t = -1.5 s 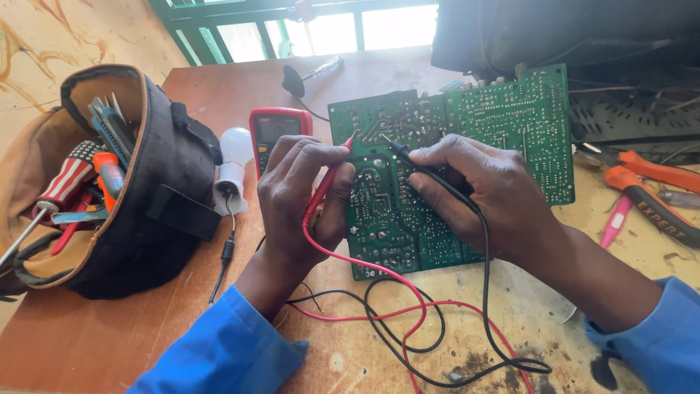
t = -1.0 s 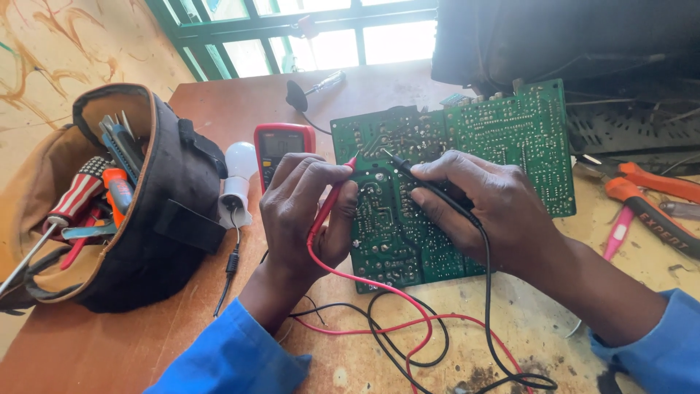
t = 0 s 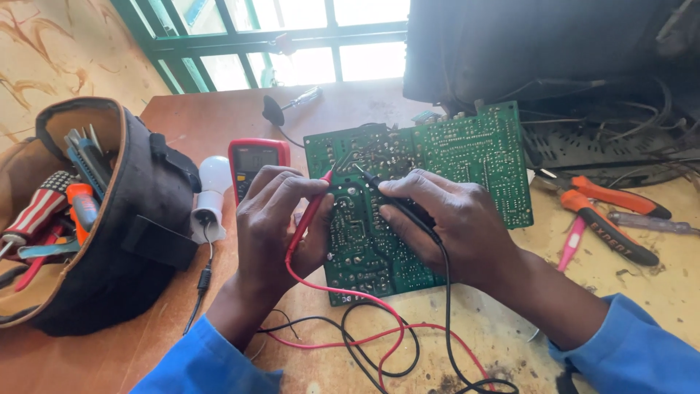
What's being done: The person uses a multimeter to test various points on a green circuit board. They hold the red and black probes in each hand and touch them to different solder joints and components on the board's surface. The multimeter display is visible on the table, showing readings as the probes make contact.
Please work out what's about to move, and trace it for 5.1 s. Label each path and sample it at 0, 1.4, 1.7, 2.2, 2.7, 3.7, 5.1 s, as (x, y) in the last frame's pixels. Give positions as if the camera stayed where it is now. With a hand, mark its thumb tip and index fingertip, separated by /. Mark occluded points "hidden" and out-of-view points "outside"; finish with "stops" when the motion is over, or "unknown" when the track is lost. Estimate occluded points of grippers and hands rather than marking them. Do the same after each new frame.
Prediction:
red multimeter probe: (312, 208) (309, 212) (310, 213) (314, 215) (316, 217) (323, 218) (323, 215)
left hand: (326, 193)/(325, 196) (325, 196)/(322, 200) (328, 196)/(325, 202) (331, 198)/(329, 203) stops
right hand: (384, 212)/(383, 194) (384, 216)/(374, 188) (385, 216)/(375, 189) (385, 214)/(376, 187) (387, 210)/(378, 184) (389, 203)/(378, 174) (384, 202)/(375, 173)

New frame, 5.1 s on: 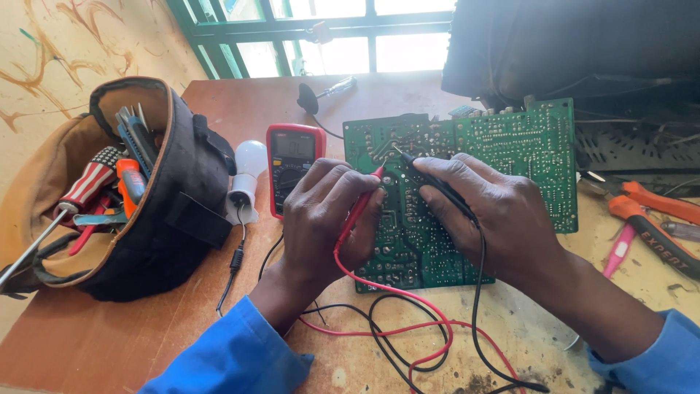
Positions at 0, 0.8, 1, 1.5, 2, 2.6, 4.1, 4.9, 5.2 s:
red multimeter probe: (362, 202) (360, 201) (362, 202) (351, 201) (351, 197) (358, 183) (403, 165) (411, 164) (411, 163)
black multimeter probe: (435, 182) (438, 186) (438, 187) (429, 194) (435, 192) (470, 176) (523, 169) (556, 160) (553, 163)
left hand: (377, 186)/(371, 195) (378, 187)/(373, 191) (379, 189)/(372, 195) (366, 183)/(362, 193) (364, 179)/(360, 188) (375, 173)/(377, 161) (424, 167)/(431, 136) stops
right hand: (424, 193)/(416, 164) (427, 199)/(415, 172) (426, 200)/(416, 173) (417, 205)/(409, 179) (422, 201)/(413, 172) (447, 174)/(446, 161) (501, 164)/(496, 156) (537, 150)/(528, 148) (533, 158)/(527, 159)

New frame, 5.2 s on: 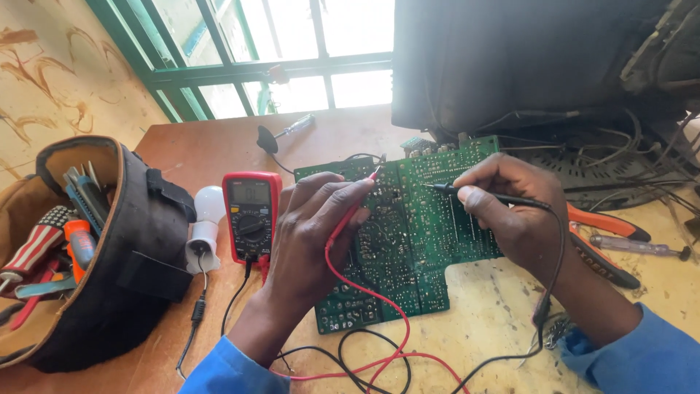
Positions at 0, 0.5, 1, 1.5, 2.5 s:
black multimeter probe: (481, 195) (473, 197) (468, 201) (469, 208) (467, 220)
right hand: (464, 191)/(459, 192) (454, 196)/(449, 194) (450, 200)/(448, 201) (451, 208)/(455, 210) (439, 211)/(439, 212)

